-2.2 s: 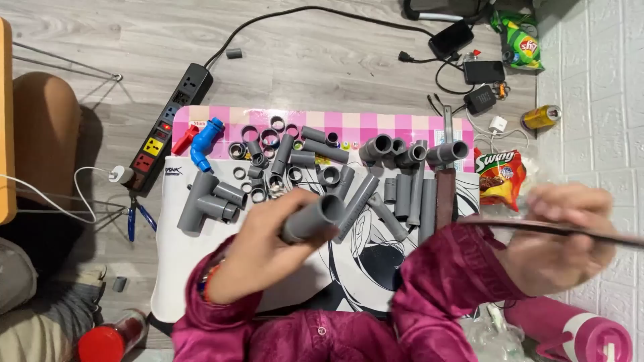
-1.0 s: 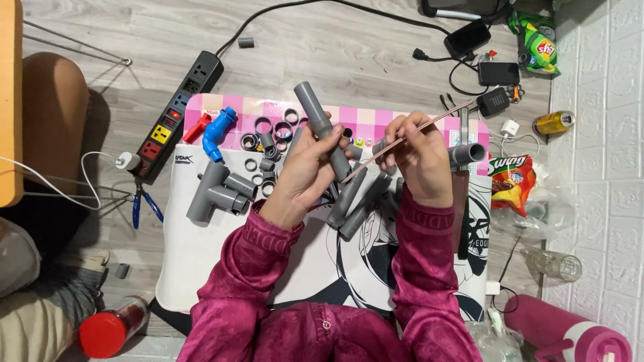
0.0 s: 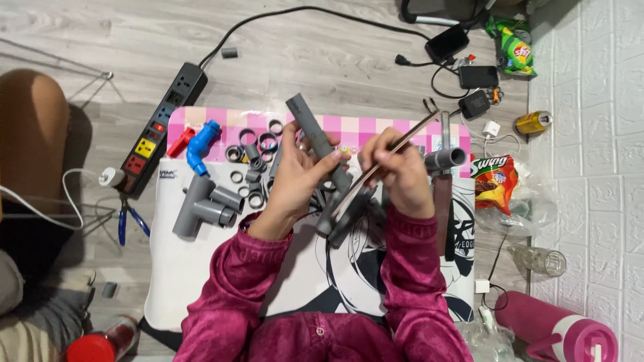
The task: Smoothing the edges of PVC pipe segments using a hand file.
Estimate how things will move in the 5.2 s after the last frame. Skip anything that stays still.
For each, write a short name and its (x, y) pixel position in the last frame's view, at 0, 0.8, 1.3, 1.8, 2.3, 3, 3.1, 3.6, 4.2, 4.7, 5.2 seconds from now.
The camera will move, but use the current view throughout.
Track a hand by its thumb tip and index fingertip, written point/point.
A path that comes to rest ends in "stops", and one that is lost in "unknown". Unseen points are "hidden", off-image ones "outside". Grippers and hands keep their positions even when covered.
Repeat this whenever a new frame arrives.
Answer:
gray PVC pipe with notched end: (321, 144) (327, 147) (340, 153) (324, 146) (325, 150) (317, 148) (333, 159) (259, 151) (265, 174) (288, 181) (299, 209)
long black hand file: (386, 161) (365, 161) (364, 172) (358, 161) (374, 157) (357, 171) (400, 156) (485, 209) (580, 269) (398, 192) (346, 218)
left hand: (335, 151)/(308, 120) (342, 152)/(318, 131) (347, 151)/(328, 138) (325, 139)/(327, 133) (347, 148)/(326, 140) (343, 146)/(327, 140) (364, 169)/(344, 156) (299, 156)/(213, 100) (287, 178)/(221, 124) (303, 177)/(257, 134) (310, 194)/(272, 155)
right hand: (379, 151)/(380, 155) (354, 149)/(353, 159) (357, 190)/(355, 181) (372, 162)/(354, 171) (399, 145)/(370, 161) (399, 152)/(368, 165) (428, 144)/(394, 158) (533, 207)/(472, 204) (638, 293)/(571, 260) (382, 201)/(368, 194) (349, 211)/(339, 210)

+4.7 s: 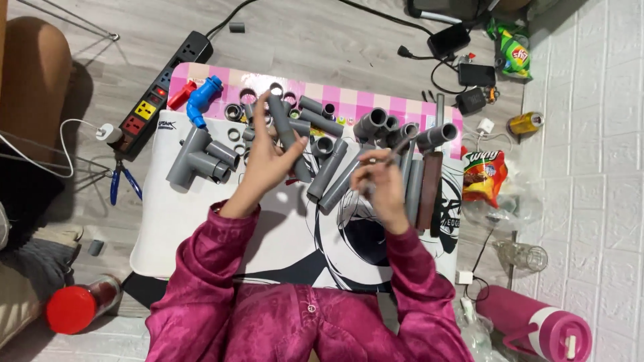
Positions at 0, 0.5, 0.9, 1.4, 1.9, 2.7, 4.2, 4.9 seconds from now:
gray PVC pipe with notched end: (289, 140) (297, 167) (294, 166) (294, 166) (293, 166) (296, 166) (301, 167) (302, 168)
long black hand file: (390, 156) (340, 184) (346, 185) (349, 189) (346, 193) (340, 197) stops
left hand: (303, 137)/(265, 92) (308, 154)/(276, 114) (304, 156)/(272, 121) (304, 157)/(271, 121) (305, 157)/(273, 121) (305, 156)/(275, 120) (310, 155)/(279, 119) (315, 159)/(287, 121)
right hand: (375, 163)/(362, 158) (343, 176)/(334, 178) (344, 188)/(334, 184) (349, 191)/(338, 190) (342, 195)/(336, 193) (343, 196)/(334, 193) (347, 194)/(338, 192) (344, 187)/(333, 189)

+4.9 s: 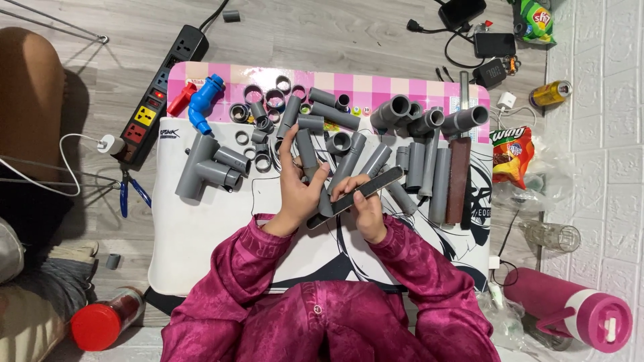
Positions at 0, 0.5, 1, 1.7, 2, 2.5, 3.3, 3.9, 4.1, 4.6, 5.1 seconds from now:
gray PVC pipe with notched end: (314, 173) (314, 173) (309, 172) (312, 171) (310, 166) (307, 155) (321, 153) stops
long black hand file: (356, 196) (358, 193) (352, 192) (354, 191) (352, 189) (357, 186) (362, 180) (361, 183) (366, 181) (377, 188) (389, 176)
left hand: (326, 162)/(292, 122) (322, 158)/(290, 120) (306, 153)/(287, 118) (312, 153)/(287, 117) (313, 154)/(291, 126) (314, 145)/(300, 127) (340, 180)/(328, 125) (344, 176)/(332, 128) (345, 181)/(331, 128) (343, 176)/(329, 139) (345, 174)/(335, 139)
right hand: (360, 188)/(348, 191) (358, 184)/(351, 184) (349, 192)/(348, 184) (348, 190)/(347, 184) (349, 187)/(348, 182) (354, 185)/(354, 181) (356, 179)/(356, 175) (353, 183)/(355, 180) (355, 182)/(361, 179) (359, 187)/(366, 186) (383, 174)/(387, 172)

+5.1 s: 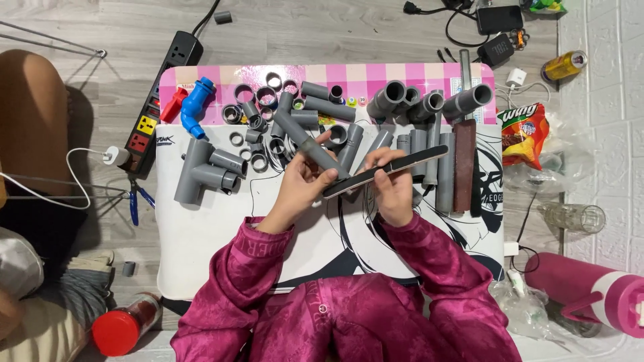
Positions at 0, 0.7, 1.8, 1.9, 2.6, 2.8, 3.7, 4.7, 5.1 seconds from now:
gray PVC pipe with notched end: (311, 148) (307, 147) (320, 183) (319, 179) (303, 170) (304, 169) (306, 187) (314, 189) (311, 187)
long black hand file: (384, 171) (383, 168) hidden hidden hidden hidden (369, 225) (380, 202) (383, 199)
left hand: (339, 172)/(327, 135) (335, 170)/(329, 152) (335, 214)/(340, 188) (333, 208)/(337, 184) (322, 200)/(321, 175) (321, 197)/(322, 172) (333, 215)/(340, 185) (342, 217)/(341, 196) (343, 213)/(339, 193)
right hand: (378, 169)/(383, 167) (375, 170)/(384, 159) (535, 270)/(537, 267) (532, 270)/(534, 268) (523, 248)/(525, 256) (531, 245)/(532, 256) (378, 195)/(362, 196) (369, 207)/(376, 192) (374, 199)/(383, 187)

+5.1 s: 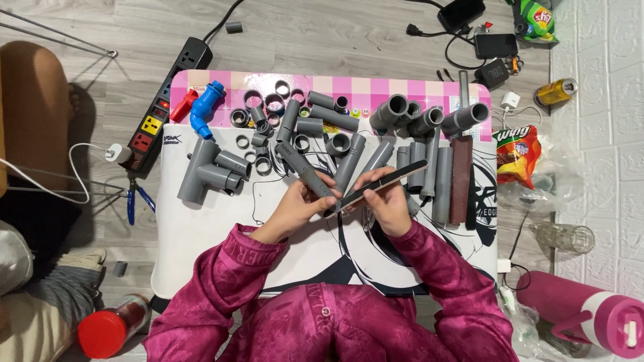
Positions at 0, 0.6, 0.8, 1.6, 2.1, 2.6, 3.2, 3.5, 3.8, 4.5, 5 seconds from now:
long black hand file: (375, 188) (368, 190) (364, 196) (369, 191) (362, 196) (373, 186) (367, 188) (367, 186) (380, 182) (381, 185) (365, 198)
left hand: (336, 200)/(333, 182) (334, 198)/(330, 180) (333, 197)/(329, 180) (334, 197)/(329, 179) (334, 195)/(329, 179) (330, 189)/(328, 177) (328, 186)/(325, 175) (328, 184)/(324, 175) (330, 187)/(326, 176) stops
right hand: (367, 188)/(376, 177) (361, 190)/(370, 182) (355, 196)/(364, 187) (363, 190)/(370, 182) (353, 198)/(361, 189) (365, 184)/(372, 177) (360, 185)/(367, 179) (360, 184)/(366, 177) (365, 181)/(372, 175) (364, 187)/(371, 182) (349, 201)/(361, 193)

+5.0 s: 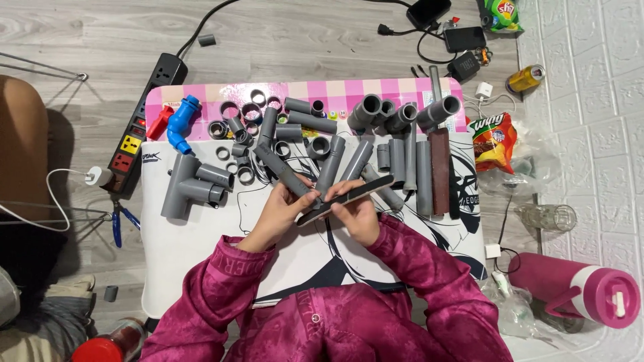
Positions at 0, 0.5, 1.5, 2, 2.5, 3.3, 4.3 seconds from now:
gray PVC pipe with notched end: (287, 175) (288, 177) (289, 177) (292, 177) (299, 177) (308, 179) (302, 184)
long black hand file: (346, 199) (359, 189) (353, 197) (347, 201) (348, 201) (346, 199) (344, 197)
left hand: (314, 195)/(309, 185) (314, 196)/(309, 186) (318, 198)/(313, 186) (319, 200)/(314, 188) (318, 197)/(314, 189) (311, 192)/(314, 190) (324, 209)/(318, 187)
right hand: (330, 204)/(342, 194) (354, 186)/(358, 179) (345, 197)/(351, 191) (340, 201)/(343, 194) (341, 199)/(342, 192) (342, 196)/(342, 188) (339, 194)/(338, 187)

